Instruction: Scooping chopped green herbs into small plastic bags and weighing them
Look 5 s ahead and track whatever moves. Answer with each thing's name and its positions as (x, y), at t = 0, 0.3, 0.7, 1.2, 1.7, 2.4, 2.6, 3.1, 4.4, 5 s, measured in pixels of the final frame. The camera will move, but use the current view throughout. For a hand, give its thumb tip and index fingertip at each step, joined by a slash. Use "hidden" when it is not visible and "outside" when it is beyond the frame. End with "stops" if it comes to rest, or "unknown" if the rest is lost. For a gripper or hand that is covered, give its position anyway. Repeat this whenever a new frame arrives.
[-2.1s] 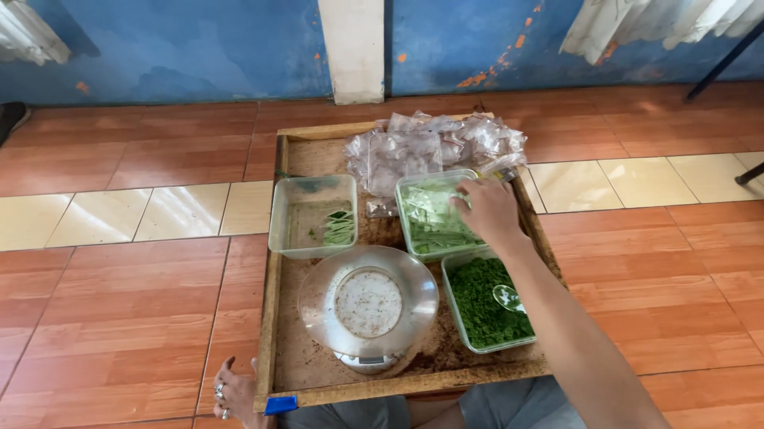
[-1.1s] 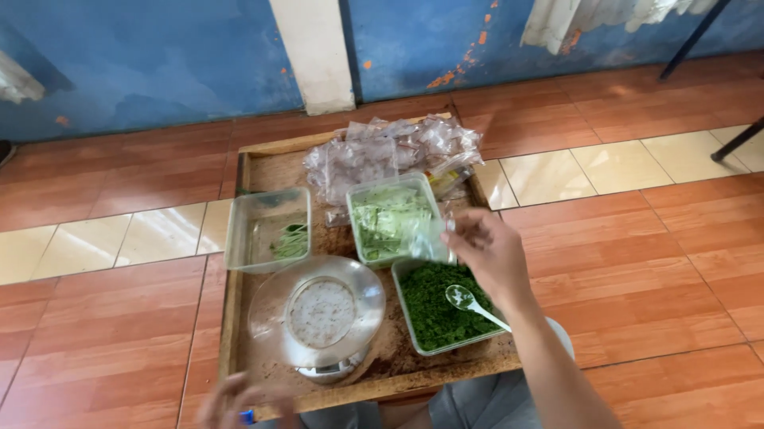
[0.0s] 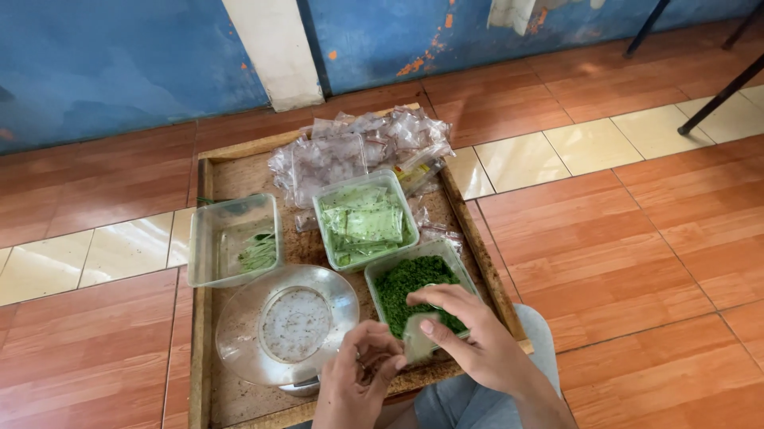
small clear zip bag: (419, 338) (415, 354) (382, 335) (380, 358) (394, 351) (428, 362) (430, 363) (421, 364) (407, 380) (407, 380)
white plastic spoon: (449, 305) (449, 305) (449, 305) (449, 305) (449, 305) (449, 305) (449, 305) (449, 305) (466, 285) (453, 308)
left hand: (402, 359)/(387, 327) (390, 367)/(378, 334) (356, 356)/(336, 346) (344, 365)/(323, 356) (406, 395)/(350, 338) (457, 374)/(430, 340) (445, 364)/(436, 350) (433, 374)/(430, 348) (439, 367)/(432, 371) (443, 368)/(430, 371)
right hand: (423, 322)/(407, 301) (418, 326)/(412, 333) (421, 336)/(405, 321) (416, 345)/(414, 343) (425, 362)/(427, 351) (464, 356)/(466, 341) (430, 386)/(433, 366) (425, 381)/(431, 391) (481, 291)/(477, 283) (471, 304)/(465, 304)

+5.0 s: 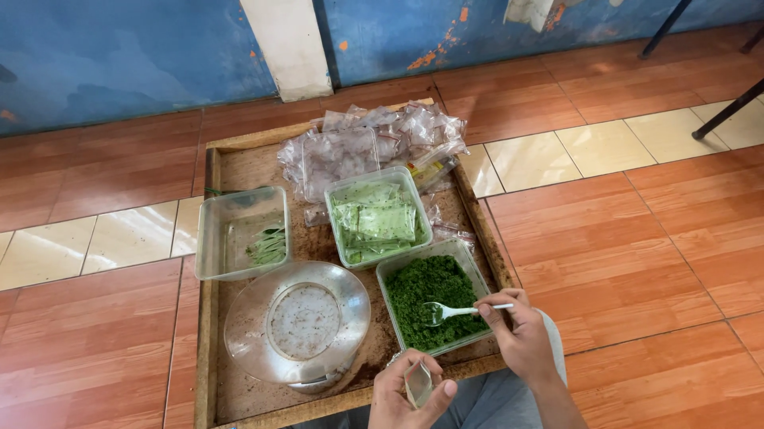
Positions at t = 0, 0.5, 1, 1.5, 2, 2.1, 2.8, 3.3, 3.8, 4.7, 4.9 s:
small clear zip bag: (418, 384) (423, 380) (427, 348) (448, 327) (458, 346) (459, 352) (452, 355) (449, 346) (417, 328) (406, 327) (408, 324)
white plastic spoon: (464, 311) (467, 306) (501, 289) (502, 302) (501, 352) (477, 360) (470, 358) (519, 338) (492, 307) (465, 314) (467, 312)
left hand: (455, 373)/(441, 375) (456, 369)/(448, 366) (455, 340)/(444, 333) (468, 338)/(453, 312) (493, 352)/(480, 345) (501, 369)/(492, 353) (488, 375)/(481, 357) (483, 352)/(465, 353) (450, 329)/(440, 323) (441, 323)/(429, 327) (442, 322)/(431, 325)
right hand: (483, 308)/(477, 307) (491, 301)/(483, 299) (538, 283)/(531, 282) (525, 293)/(512, 296) (546, 372)/(520, 372) (503, 369)/(499, 380) (506, 383)/(492, 384) (556, 346)/(533, 346) (507, 304)/(501, 304) (477, 309)/(469, 309) (481, 307)/(472, 310)

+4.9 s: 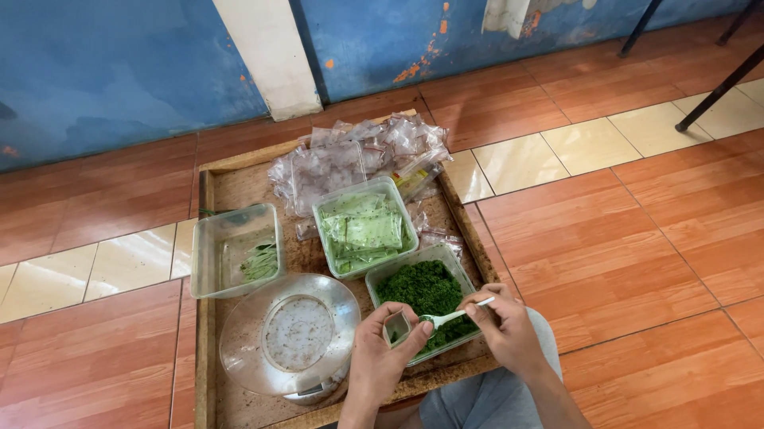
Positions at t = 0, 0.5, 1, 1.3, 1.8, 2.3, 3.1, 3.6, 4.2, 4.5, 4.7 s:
small clear zip bag: (396, 328) (418, 320) (433, 323) (435, 339) (437, 341) (403, 321) (392, 310) (406, 313) (435, 324) (430, 318) (426, 319)
white plastic spoon: (456, 313) (501, 281) (476, 309) (473, 318) (466, 336) (497, 285) (457, 311) (487, 281) (480, 299) (442, 323) (436, 320)
left hand: (429, 323)/(419, 327) (446, 317)/(437, 326) (466, 323)/(451, 327) (470, 345)/(465, 338) (471, 343)/(458, 339) (431, 316)/(430, 321) (422, 307)/(418, 302) (432, 311)/(425, 304) (471, 332)/(452, 335) (460, 323)/(452, 314) (459, 326)/(448, 310)
right hand: (468, 307)/(461, 311) (536, 274)/(526, 270) (500, 305)/(486, 311) (452, 349)/(445, 353) (481, 339)/(463, 341) (519, 292)/(517, 282) (465, 306)/(462, 304) (516, 276)/(513, 265) (500, 292)/(490, 290) (465, 323)/(450, 336) (453, 329)/(445, 334)

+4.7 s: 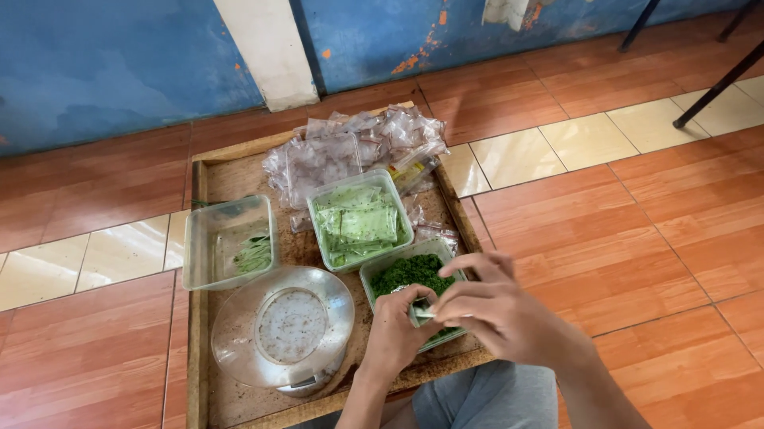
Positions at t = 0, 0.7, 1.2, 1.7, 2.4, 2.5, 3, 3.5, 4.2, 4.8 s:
small clear zip bag: (420, 312) (412, 311) (400, 320) (396, 319) (393, 301) (395, 300) (396, 303) (424, 313) (429, 334) (422, 327)
white plastic spoon: (430, 313) (469, 285) (480, 289) (462, 305) (447, 309) (446, 311) (468, 293) (476, 277) (437, 337) (428, 331)
left hand: (453, 319)/(443, 304) (443, 314)/(432, 308) (415, 304)/(403, 293) (417, 306)/(412, 299) (423, 297)/(418, 297) (425, 297)/(421, 295) (422, 297)/(417, 292) (458, 319)/(447, 320) (472, 349)/(461, 334) (447, 331)/(448, 328)
right hand: (447, 322)/(438, 327) (488, 292)/(475, 282) (493, 288)/(489, 285) (470, 300)/(469, 297) (458, 298)/(456, 300) (452, 301)/(452, 302) (487, 281)/(480, 278) (505, 266)/(495, 260) (454, 344)/(448, 361) (454, 347)/(448, 356)

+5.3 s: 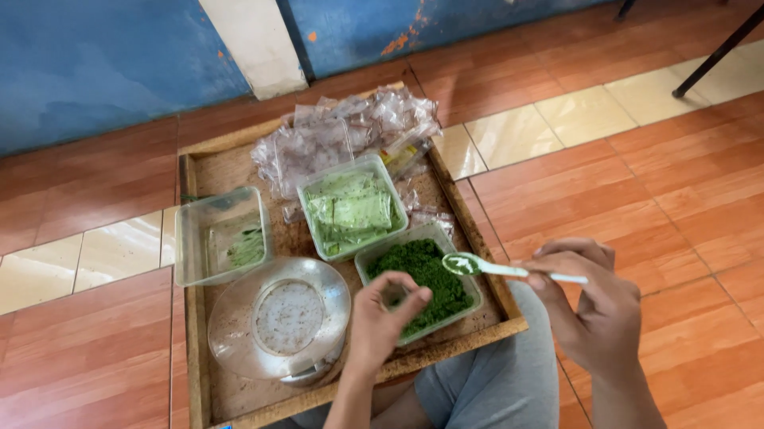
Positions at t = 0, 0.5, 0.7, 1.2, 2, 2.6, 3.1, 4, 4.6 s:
small clear zip bag: (394, 296) (386, 313) (386, 301) (385, 297) (419, 300) (419, 310) (397, 310) (377, 294) (396, 292)
white plastic spoon: (506, 271) (470, 289) (462, 293) (460, 290) (463, 286) (480, 271) (495, 258) (443, 288) (487, 245)
left hand: (426, 293)/(417, 294) (390, 293)/(377, 284) (418, 298)/(410, 290) (415, 292)/(408, 282) (458, 312)/(450, 281) (460, 322)/(451, 285) (416, 288)/(412, 284) (410, 289)/(400, 279) (426, 290)/(421, 277)
right hand: (531, 273)/(528, 267) (482, 288)/(480, 288) (471, 288)/(473, 286) (476, 274)/(474, 274) (477, 287)/(465, 283) (435, 331)/(431, 335) (514, 259)/(510, 253) (451, 275)/(450, 286) (515, 232)/(514, 227)

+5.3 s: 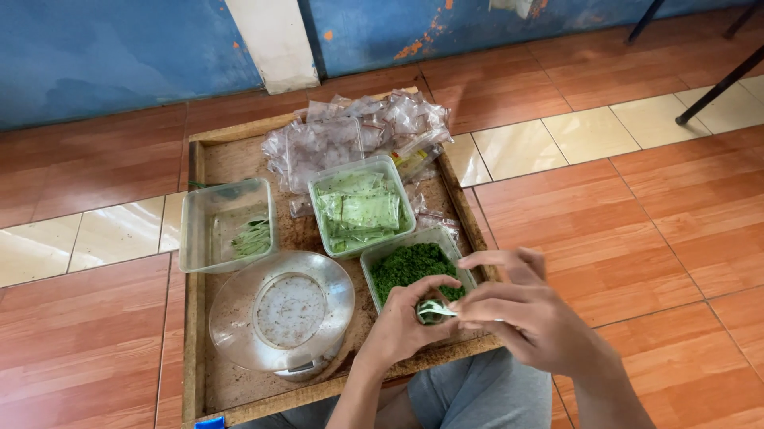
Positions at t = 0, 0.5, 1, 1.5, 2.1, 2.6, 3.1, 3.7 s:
small clear zip bag: (431, 312) (424, 315) (376, 320) (382, 336) (394, 305) (376, 310) (349, 313) (330, 333)
white plastic spoon: (446, 311) (438, 322) (461, 292) (420, 303) stops
left hand: (463, 324)/(465, 285) (462, 332)/(458, 296) (357, 291)/(350, 269) (350, 326)/(362, 283) (401, 342)/(391, 305) (361, 350)/(344, 313) (335, 357)/(319, 319) (324, 341)/(297, 299)
right hand: (470, 316)/(457, 323) (442, 330)/(437, 330) (471, 305)/(469, 298) (412, 344)/(403, 316) (424, 327)/(428, 310) (382, 342)/(395, 315) (365, 341)/(372, 324) (360, 363)/(365, 310)

